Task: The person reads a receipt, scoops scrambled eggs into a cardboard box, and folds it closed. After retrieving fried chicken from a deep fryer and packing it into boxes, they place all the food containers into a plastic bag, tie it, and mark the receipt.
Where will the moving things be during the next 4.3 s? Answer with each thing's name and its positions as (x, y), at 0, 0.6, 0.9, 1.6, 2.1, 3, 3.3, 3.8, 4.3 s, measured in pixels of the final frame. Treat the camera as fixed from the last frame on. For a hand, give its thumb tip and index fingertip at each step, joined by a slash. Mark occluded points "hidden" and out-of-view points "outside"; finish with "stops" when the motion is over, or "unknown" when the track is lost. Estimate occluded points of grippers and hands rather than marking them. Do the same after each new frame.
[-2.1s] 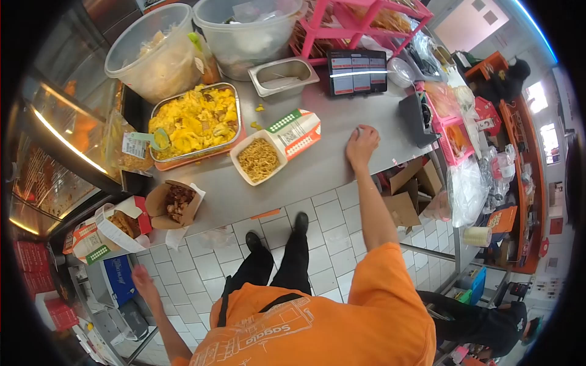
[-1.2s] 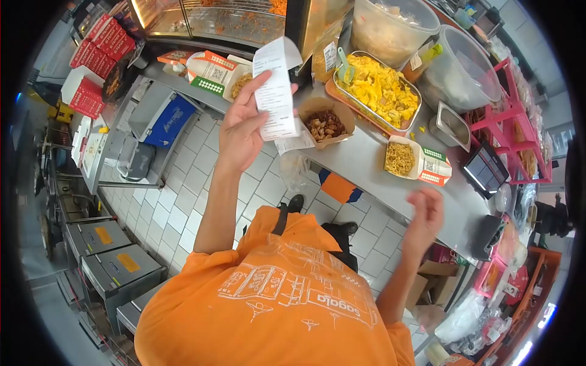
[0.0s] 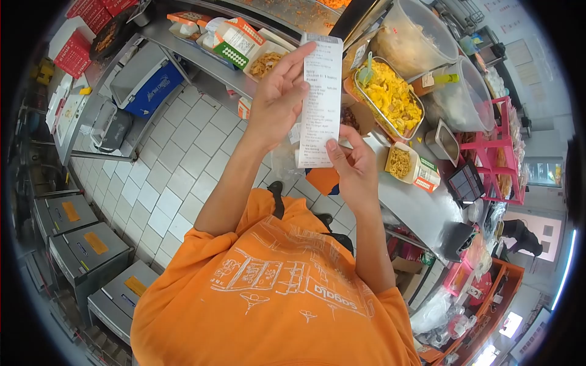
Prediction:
white paper receipt: (320, 102) (359, 124) (379, 184) (268, 28) (274, 71) (280, 71) stops
white paper receipt: (309, 132) (309, 132) (309, 132) (309, 132) (309, 132) (352, 148) (465, 229) (447, 222) (448, 218)
teal pen: hidden hidden hidden hidden hidden hidden hidden (476, 234) (456, 230)
left hand: (311, 87)/(315, 47) (290, 100)/(289, 79) (256, 72)/(248, 63) (263, 131)/(262, 122) (265, 145)/(265, 140) (349, 155)/(359, 144) (462, 237)/(474, 226) (443, 238)/(455, 219) (445, 235)/(455, 215)
right hand: (330, 140)/(326, 130) (355, 150)/(350, 142) (382, 200)/(370, 194) (269, 61)/(265, 55) (276, 95)/(279, 91) (359, 145)/(388, 128) (432, 249)/(433, 241) (480, 235)/(481, 234) (451, 230)/(450, 227)

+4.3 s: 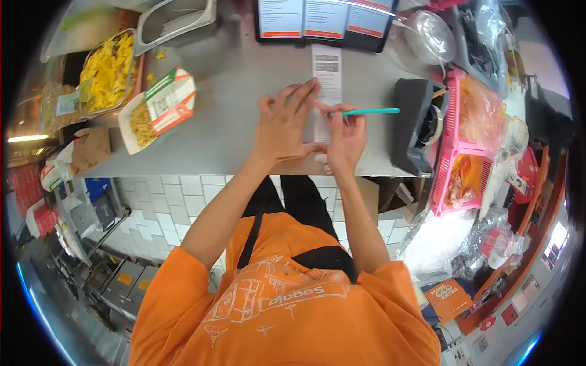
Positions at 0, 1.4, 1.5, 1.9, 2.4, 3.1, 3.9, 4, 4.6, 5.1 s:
brown cardboard food box: (91, 149) (93, 195) (116, 178) (235, 103) (229, 97) stops
open printed box of noodles: (157, 112) (109, 133) (106, 137) (106, 137) (105, 141) (91, 157) stops
teal pen: (366, 112) (172, 102) (209, 92) (449, 132) hidden hidden hidden hidden hidden hidden
pale green scoop: (82, 92) (82, 92) (82, 92) (82, 92) (82, 92) (78, 97) (98, 98) (99, 96) (104, 86) (101, 85)
left hand: (326, 143)/(320, 90) (84, 203)/(86, 200) (102, 185)/(106, 184) (181, 122)/(191, 117) (110, 154)/(116, 147) (110, 194)/(114, 189) (103, 110)/(113, 113) stops
right hand: (344, 120)/(347, 112) (151, 121)/(163, 119) (197, 116)/(199, 124) (458, 144)/(456, 138) (455, 100)/(453, 59) (75, 97)/(72, 94) (92, 103)/(91, 96) (94, 101)/(92, 94) (103, 94)/(103, 90) (95, 89)/(98, 85)

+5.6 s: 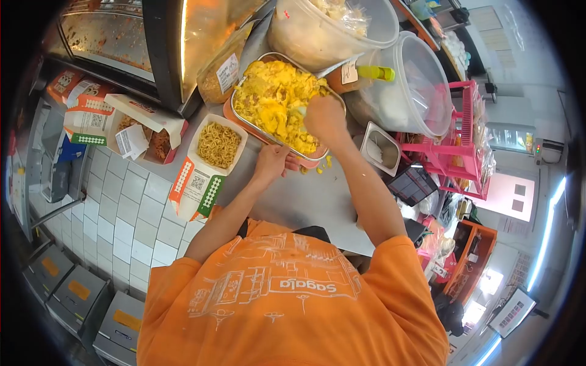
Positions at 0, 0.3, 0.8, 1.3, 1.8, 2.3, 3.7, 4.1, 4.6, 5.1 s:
pale green scoop: (300, 112) (312, 92) (301, 108) (309, 128) (301, 125) (308, 106) (325, 108) (387, 167) (387, 222) (329, 143)
portion of scrambled egg: hidden hidden hidden hidden hidden hidden (322, 105) (390, 165) (374, 215) (374, 215)
right hand: (311, 110)/(317, 111) (315, 97)/(319, 97) (319, 110)/(323, 111) (315, 147)/(316, 147) (306, 148)/(306, 146) (309, 119)/(308, 123) (337, 119)/(332, 120) (393, 192)/(388, 189) (385, 240)/(390, 234) (356, 169)/(354, 162)

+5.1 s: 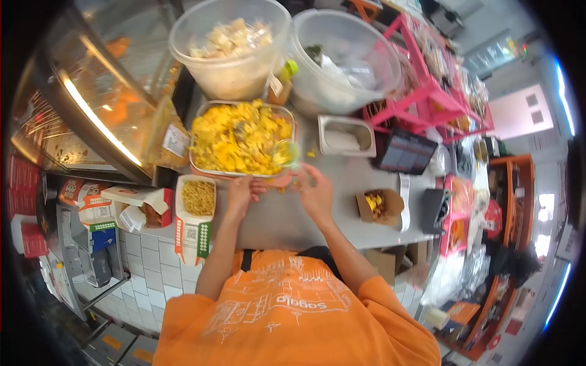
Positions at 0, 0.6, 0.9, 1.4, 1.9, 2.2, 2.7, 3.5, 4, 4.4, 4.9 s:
brown cardboard food box: (379, 206) (379, 206) (379, 206) (381, 204) (376, 205) (376, 205) (376, 205) (378, 203) (378, 206) (374, 201) (369, 198)
pale green scoop: (287, 156) (272, 133) stops
clear packet of dark green garnish: (315, 55) (327, 35) (333, 26) (374, 203) (372, 204) (372, 204) (372, 204) hidden hidden hidden hidden
small packet of red-brown sauce: hidden hidden hidden hidden hidden hidden (484, 105) (397, 206) hidden hidden hidden
left hand: (251, 174)/(260, 180) (224, 251)/(230, 251) (259, 240)/(262, 238) (369, 224)/(360, 212) (333, 265)/(329, 263) (317, 255)/(315, 254) (324, 216)/(321, 213) (378, 218)/(367, 214) (394, 229)/(392, 213) (383, 213)/(378, 202) (385, 193)/(389, 177)
right hand: (308, 171)/(307, 164) (311, 52)/(316, 51) (329, 21)/(345, 25) (395, 208)/(399, 202) (462, 227)/(455, 231) (465, 196)/(469, 193) (486, 104)/(487, 105) (409, 207)/(408, 201) (394, 230)/(394, 218) (393, 209)/(395, 206) (380, 211)/(385, 204)

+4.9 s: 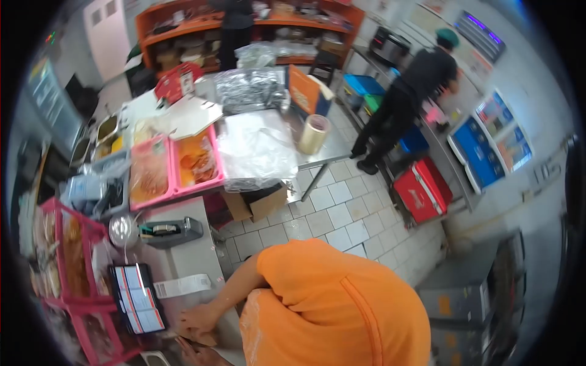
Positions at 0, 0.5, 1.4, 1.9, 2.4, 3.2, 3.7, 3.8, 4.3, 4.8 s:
clear plastic bag: hidden hidden hidden hidden hidden (244, 161) (262, 162) (269, 159) (295, 124) (227, 329)
left hand: (182, 335)/(167, 334) (196, 344)/(182, 331) (189, 342)/(185, 345) (191, 341)/(186, 343) (195, 341)/(190, 343) (190, 331)/(175, 330) (258, 168)/(256, 160) (264, 151)/(262, 139) (286, 153)/(258, 127) (209, 289)/(194, 294)
right hand: (198, 338)/(190, 331) (200, 337)/(194, 332) (195, 336)/(195, 331) (194, 335)/(193, 327) (194, 333)/(195, 325) (241, 164)/(243, 160) (264, 146)/(259, 144) (272, 150)/(267, 145) (295, 80)/(292, 77) (139, 226)/(135, 222)

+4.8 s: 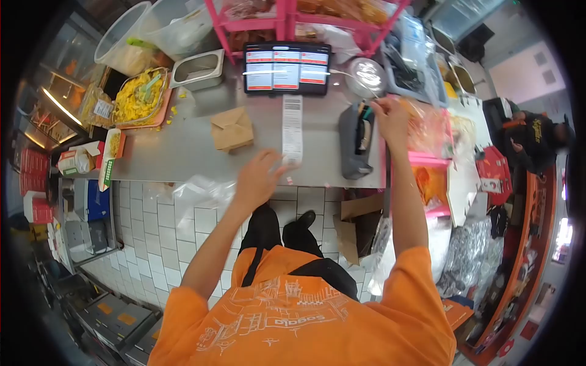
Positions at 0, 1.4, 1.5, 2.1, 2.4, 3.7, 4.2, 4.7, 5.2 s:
clear plastic bag: (203, 196) (203, 196) (203, 196) (231, 168) (247, 217) (107, 213) (152, 194) (115, 266) (137, 332)
left hand: (283, 173)/(281, 152) (291, 156)/(283, 125) (291, 157)/(282, 125) (276, 170)/(272, 155) (246, 202)/(243, 201) (88, 212)/(88, 207) (148, 174)/(142, 179) (123, 275)/(117, 275) (127, 331)/(127, 328)
right hand: (374, 104)/(378, 100) (373, 115)/(382, 109) (371, 110)/(388, 92) (289, 172)/(294, 154) (264, 210)/(260, 202) (295, 90)/(304, 75) (187, 141)/(188, 128) (109, 240)/(110, 236) (157, 205)/(159, 207)

